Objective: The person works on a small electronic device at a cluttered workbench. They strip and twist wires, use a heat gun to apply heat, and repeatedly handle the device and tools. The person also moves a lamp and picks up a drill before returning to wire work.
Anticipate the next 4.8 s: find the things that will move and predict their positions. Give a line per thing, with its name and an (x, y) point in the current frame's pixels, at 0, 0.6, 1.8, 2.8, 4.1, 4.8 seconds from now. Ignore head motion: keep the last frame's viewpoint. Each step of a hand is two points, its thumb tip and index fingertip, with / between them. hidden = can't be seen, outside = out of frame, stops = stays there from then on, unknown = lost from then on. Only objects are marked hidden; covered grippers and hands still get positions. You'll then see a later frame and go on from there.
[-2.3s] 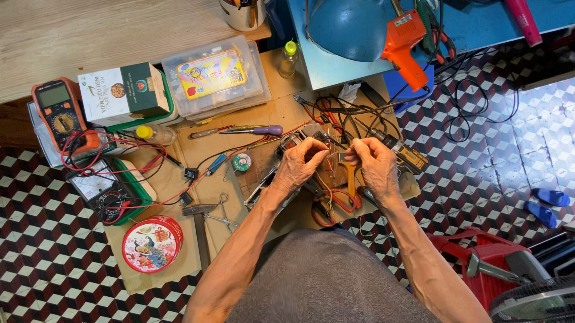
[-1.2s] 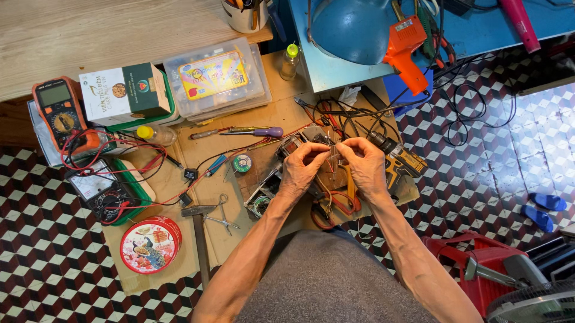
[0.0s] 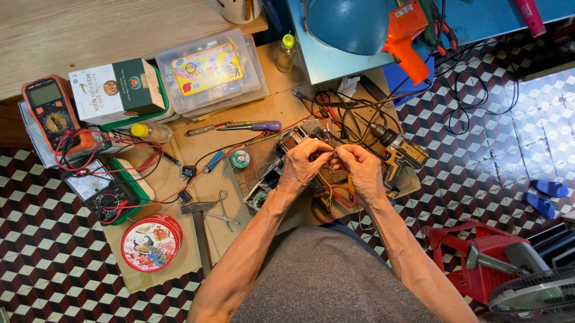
thin motor lead wire: (333, 153) (334, 150) (335, 151) (318, 149) (321, 154) (313, 146)
left hand: (329, 153)/(328, 149) (330, 153)/(328, 147) (329, 154)/(331, 148) (322, 154)/(315, 144) (317, 152)/(316, 150) (231, 217)/(221, 209)
right hand: (343, 150)/(335, 150) (339, 148)/(336, 151) (338, 160)/(340, 147) (388, 174)/(389, 167) (351, 161)/(350, 154) (318, 142)/(310, 135)

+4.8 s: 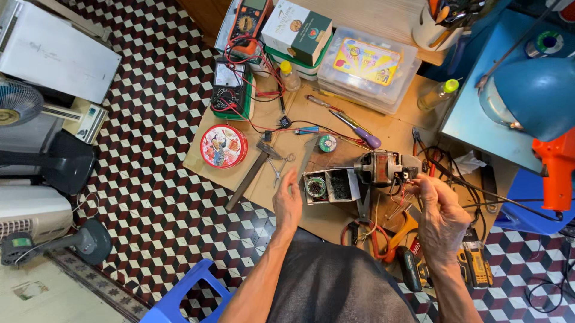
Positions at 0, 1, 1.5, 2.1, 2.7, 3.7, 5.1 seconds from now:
yellow-handled pliers: hidden hidden hidden hidden hidden outside (436, 215)
thin motor lead wire: (409, 184) (406, 188) (396, 201) (396, 201) (396, 201) (396, 201) (412, 182)
left hand: (296, 180)/(292, 168) (385, 122)/(394, 116) (392, 157)/(412, 139) (387, 176)/(406, 153) (390, 171)/(402, 145) (404, 173)/(415, 149) (420, 177)/(425, 168)
right hand: (426, 180)/(422, 171) (429, 192)/(422, 185) (419, 218)/(465, 215) (565, 207)/(564, 202) (571, 172)/outside outside (429, 219)/(432, 214)

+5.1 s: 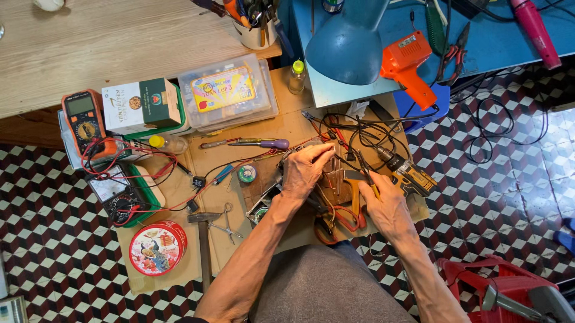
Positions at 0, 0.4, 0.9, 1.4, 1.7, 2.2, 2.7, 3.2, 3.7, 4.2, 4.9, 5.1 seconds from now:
yellow-handled pliers: (367, 172) (371, 155) (364, 178) (348, 177) (344, 174) (348, 174) (352, 177) (354, 176) (354, 178) (357, 178) (376, 180) (365, 182)
thin motor lead wire: (335, 152) (333, 168) (337, 171) (337, 172) (332, 171) (335, 171) stops
left hand: (332, 152)/(331, 141) (331, 178)/(327, 164) (333, 176)/(332, 169) stops
right hand: (363, 182)/(365, 172) (362, 173)/(359, 167) (359, 200)/(361, 198) (349, 202)/(357, 187) (346, 201)/(352, 183) (348, 200)/(357, 183) (349, 202)/(358, 183) (350, 199)/(358, 187) (352, 199)/(358, 189) (348, 195)/(358, 189) (369, 188)/(383, 188) (367, 195)/(378, 183)

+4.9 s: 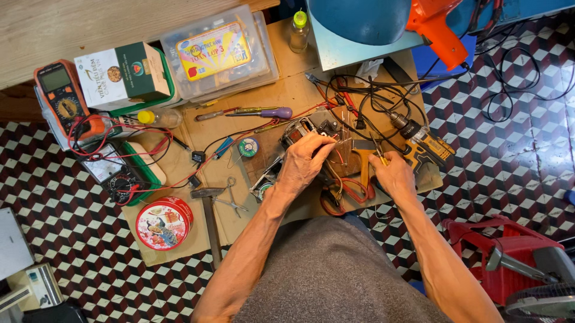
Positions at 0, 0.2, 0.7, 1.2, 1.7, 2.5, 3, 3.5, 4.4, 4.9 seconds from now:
yellow-handled pliers: (380, 154) (368, 156) (342, 156) stops
right hand: (370, 157)/(385, 155) (368, 164)/(380, 151) (369, 154)/(370, 149) (343, 151)/(342, 141) (348, 148)/(345, 153) (346, 150)/(348, 143) (350, 152)/(353, 145) (344, 152)/(346, 141) (345, 148)/(348, 139) (345, 147)/(347, 141)

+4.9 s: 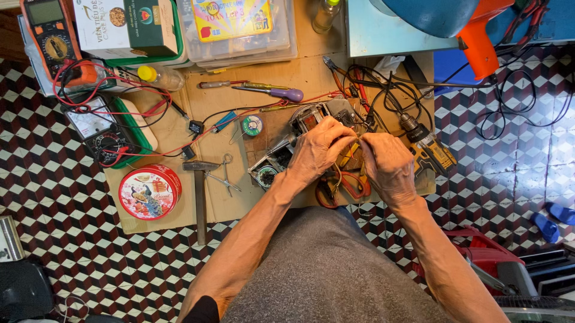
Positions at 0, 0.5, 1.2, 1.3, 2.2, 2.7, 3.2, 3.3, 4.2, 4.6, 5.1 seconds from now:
yellow-handled pliers: (354, 151) (354, 151) (354, 151) (354, 151) (366, 139) (397, 170) (381, 168) (378, 165) stops
left hand: (350, 140)/(350, 134) (350, 138)/(351, 134) (350, 138)/(349, 135) (349, 138)/(348, 135) (326, 147)/(327, 132) (358, 146)/(357, 135) (358, 139)/(357, 133) (358, 139)/(357, 133) (351, 138)/(352, 132) stops
right hand: (362, 143)/(365, 137) (361, 144)/(367, 133) (366, 138)/(359, 143) (370, 137)/(361, 141) (348, 151)/(373, 144) (404, 179)/(377, 168) (374, 182)/(388, 159) (371, 182)/(385, 157) (367, 178)/(381, 154) stops

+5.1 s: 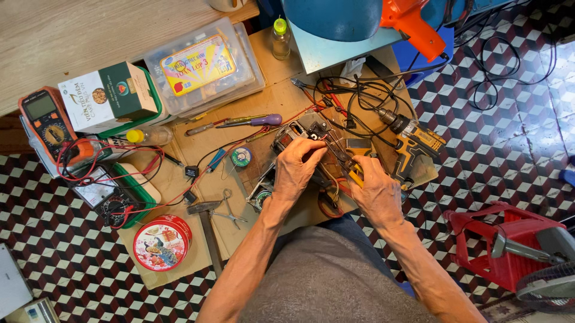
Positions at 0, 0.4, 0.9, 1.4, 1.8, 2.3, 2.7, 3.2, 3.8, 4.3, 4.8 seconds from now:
yellow-handled pliers: (349, 167) (346, 167) (348, 167) (347, 166) (347, 165) (346, 162) (344, 166) (352, 165) (349, 169) (384, 149) (342, 155)
right hand: (352, 178)/(357, 159) (341, 178)/(353, 158) (344, 175)/(355, 162) (345, 174)/(355, 163) (346, 174)/(355, 160) (347, 169)/(354, 156) (342, 173)/(351, 160) (351, 173)/(357, 155) (336, 171)/(349, 164) (376, 155)/(379, 159) (355, 156)/(359, 142)

